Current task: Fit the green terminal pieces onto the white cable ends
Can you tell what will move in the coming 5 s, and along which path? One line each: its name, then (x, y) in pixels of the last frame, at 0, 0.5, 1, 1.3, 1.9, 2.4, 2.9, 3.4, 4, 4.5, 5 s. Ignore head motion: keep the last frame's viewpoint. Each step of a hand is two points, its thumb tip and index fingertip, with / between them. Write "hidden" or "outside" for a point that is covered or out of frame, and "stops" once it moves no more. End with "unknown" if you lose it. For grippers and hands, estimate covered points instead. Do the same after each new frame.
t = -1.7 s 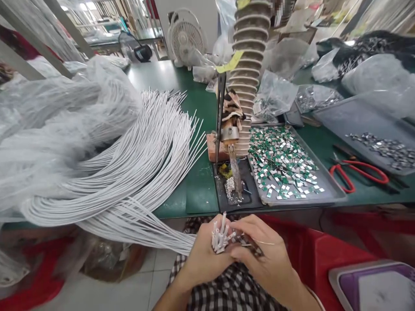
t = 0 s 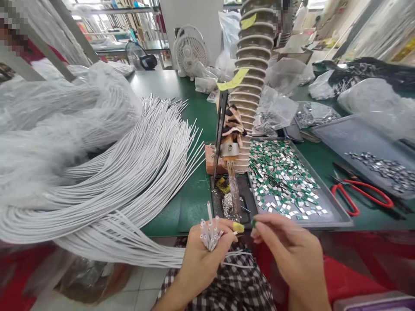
bundle of white cables: (209, 235) (211, 233) (219, 236) (210, 229) (208, 226) (221, 235) (210, 221) (211, 225) (178, 245) (216, 278) (212, 260)
thin solder wire: (295, 230) (278, 244) (264, 258) (303, 256) (284, 261) (278, 237) (282, 257) (281, 260) (297, 260) (263, 299) (284, 281)
green terminal piece: (254, 224) (237, 228) (241, 227) (242, 229) (241, 223) (243, 226) (238, 220) (238, 225) (252, 251) hidden hidden
left hand: (195, 231)/(199, 246) (195, 229)/(200, 245) (193, 229)/(197, 239) (193, 225)/(195, 241) (192, 222)/(195, 239) (202, 232)/(203, 240) (198, 224)/(193, 237) (199, 228)/(194, 240) (162, 228)/(179, 239) outside/(206, 243) (204, 263)/(195, 271)
right hand: (223, 219)/(221, 217) (209, 232)/(206, 229) (215, 257)/(205, 269) (240, 245)/(235, 232) (217, 238)/(214, 228) (217, 226)/(210, 232) (219, 236)/(214, 229) (221, 242)/(215, 231) (224, 256)/(232, 257) (196, 276)/(189, 280) (211, 269)/(202, 267)

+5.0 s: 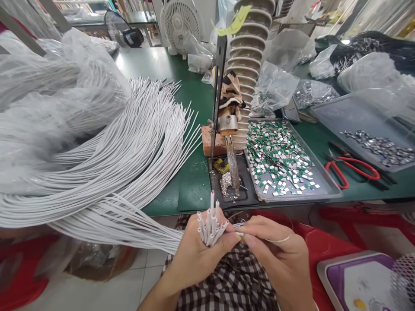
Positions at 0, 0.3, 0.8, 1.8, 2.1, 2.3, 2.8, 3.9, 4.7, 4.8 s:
bundle of white cables: (211, 229) (214, 224) (212, 220) (205, 209) (207, 208) (208, 208) (210, 209) (222, 208) (207, 193) (206, 193)
thin solder wire: (278, 240) (271, 222) (287, 178) (292, 175) (273, 205) (275, 210) (280, 214) (271, 208) (272, 215) (271, 216)
green terminal piece: hidden hidden hidden (263, 169) (235, 196) (235, 198) (237, 201) (240, 199) (234, 194) (233, 193)
left hand: (203, 232)/(195, 240) (207, 230)/(196, 235) (200, 218)/(199, 219) (191, 205)/(194, 216) (195, 203)/(198, 214) (195, 204)/(200, 214) (195, 203)/(200, 215) (202, 208)/(200, 217) (196, 197)/(191, 208) (196, 198)/(190, 210)
right hand: (209, 237)/(202, 234) (209, 227)/(203, 235) (224, 180)/(225, 183) (231, 174)/(225, 175) (208, 205)/(209, 205) (206, 207)/(209, 207) (223, 205)/(217, 195) (214, 204)/(210, 208) (213, 209)/(210, 200) (213, 212)/(210, 203)

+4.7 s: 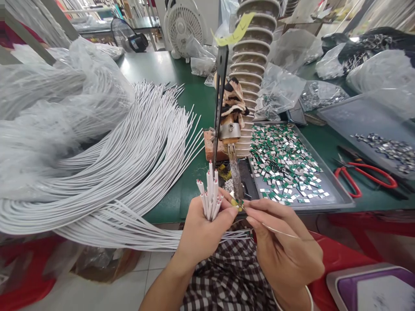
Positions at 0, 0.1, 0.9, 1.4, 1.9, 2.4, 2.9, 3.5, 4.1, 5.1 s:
bundle of white cables: (211, 203) (210, 202) (212, 226) (212, 235) (213, 233) (215, 231) (213, 224) (213, 214) (212, 211) (222, 211)
thin solder wire: (282, 232) (281, 233) (287, 239) (276, 237) (275, 228) (308, 190) (299, 200) (281, 220) (285, 230) (278, 221)
green terminal piece: (240, 206) (238, 204) (247, 233) hidden hidden hidden hidden hidden hidden hidden
green terminal piece: hidden hidden hidden hidden hidden (275, 197) (270, 183) (242, 207) (243, 208) (244, 209)
left hand: (199, 207)/(193, 219) (199, 208)/(192, 221) (202, 230)/(199, 243) (200, 232)/(200, 245) (201, 232)/(200, 238) (200, 227)/(201, 229) (195, 219)/(196, 229) (195, 212)/(199, 226) (197, 210)/(199, 225) (204, 215)/(200, 228)
right hand: (216, 220)/(213, 212) (216, 224)/(213, 215) (210, 231)/(211, 229) (207, 234)/(206, 235) (217, 221)/(212, 233) (241, 192)/(243, 194) (238, 181)/(237, 182) (209, 214)/(211, 214) (222, 220)/(218, 213) (220, 211)/(213, 212)

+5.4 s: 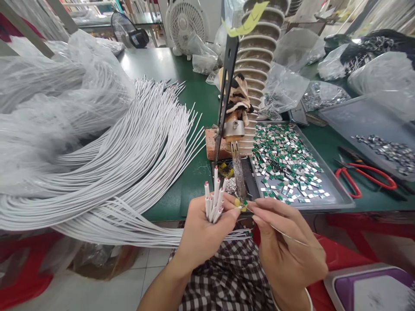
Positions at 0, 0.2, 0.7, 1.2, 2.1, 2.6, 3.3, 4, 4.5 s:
bundle of white cables: (214, 206) (211, 204) (219, 217) (230, 235) (205, 234) (228, 239) (171, 240) (224, 249) (215, 241)
thin solder wire: (285, 234) (284, 235) (286, 229) (277, 247) (254, 245) (286, 251) (241, 246) (291, 261) (287, 241)
left hand: (201, 208)/(197, 222) (201, 207)/(198, 223) (204, 216)/(203, 226) (206, 238)/(196, 250) (199, 236)/(198, 233) (197, 235)/(213, 234) (158, 219)/(170, 213) (217, 259)/(223, 250) (201, 234)/(205, 248)
right hand: (222, 217)/(220, 213) (219, 216)/(217, 211) (220, 215)/(216, 207) (205, 236)/(204, 234) (201, 248)/(197, 248) (221, 239)/(217, 245) (197, 246)/(193, 251) (220, 252)/(221, 253) (218, 238)/(214, 239)

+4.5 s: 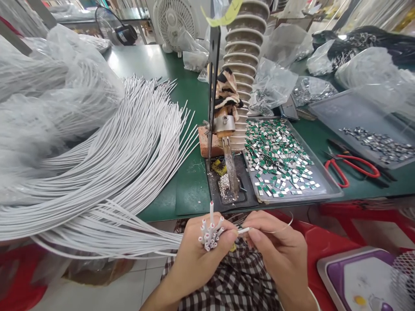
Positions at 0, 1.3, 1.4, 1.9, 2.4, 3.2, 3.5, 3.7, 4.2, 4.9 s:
bundle of white cables: (211, 234) (207, 213) (207, 212) (210, 210) (205, 205) (213, 203) (205, 201) (202, 199) (203, 201) (227, 235)
thin solder wire: (278, 229) (278, 210) (275, 210) (274, 211) (279, 217) (270, 208) (275, 220) (273, 221) (269, 218) (283, 242)
green terminal piece: hidden (240, 201) (240, 200) (240, 202) (240, 198) (238, 202) (234, 196) (233, 195) (232, 195) hidden
left hand: (197, 228)/(201, 241) (194, 208)/(196, 227) (194, 209)/(196, 227) (193, 207)/(197, 221) (191, 202)/(190, 221) (198, 211)/(193, 226) (195, 204)/(190, 220) (194, 205)/(194, 216) (195, 206)/(193, 220) (209, 234)/(194, 247)
right hand: (214, 231)/(209, 232) (212, 209)/(210, 211) (208, 208)/(208, 205) (216, 207)/(209, 199) (213, 209)/(211, 203) (218, 207)/(207, 205) (217, 212)/(214, 207) (214, 212)/(211, 205) (214, 212)/(212, 203) (210, 232)/(206, 234)

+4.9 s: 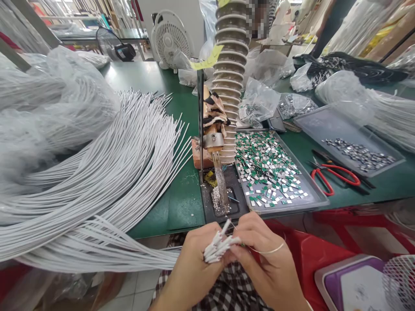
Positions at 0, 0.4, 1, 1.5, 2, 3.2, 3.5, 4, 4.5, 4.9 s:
bundle of white cables: (218, 247) (214, 241) (203, 242) (200, 231) (199, 224) (196, 219) (202, 221) (200, 214) (195, 217) (208, 227)
thin solder wire: (269, 251) (267, 244) (291, 189) (280, 186) (260, 225) (260, 226) (262, 219) (259, 228) (259, 231) (263, 226)
green terminal piece: hidden hidden hidden (254, 184) (225, 212) (227, 211) (229, 214) (226, 208) (222, 207) (229, 216)
left hand: (201, 247)/(187, 261) (190, 238)/(189, 253) (189, 239)/(193, 244) (184, 225)/(186, 236) (185, 219)/(190, 230) (185, 216)/(189, 230) (188, 221)/(191, 230) (187, 216)/(185, 230) (186, 217)/(185, 230) (189, 226)/(190, 239)
right hand: (201, 245)/(197, 247) (201, 237)/(195, 238) (223, 190)/(228, 195) (228, 188)/(221, 190) (197, 224)/(197, 222) (205, 225)/(201, 220) (209, 218)/(202, 224) (209, 222)/(206, 218) (204, 227)/(201, 219) (205, 222)/(202, 216)

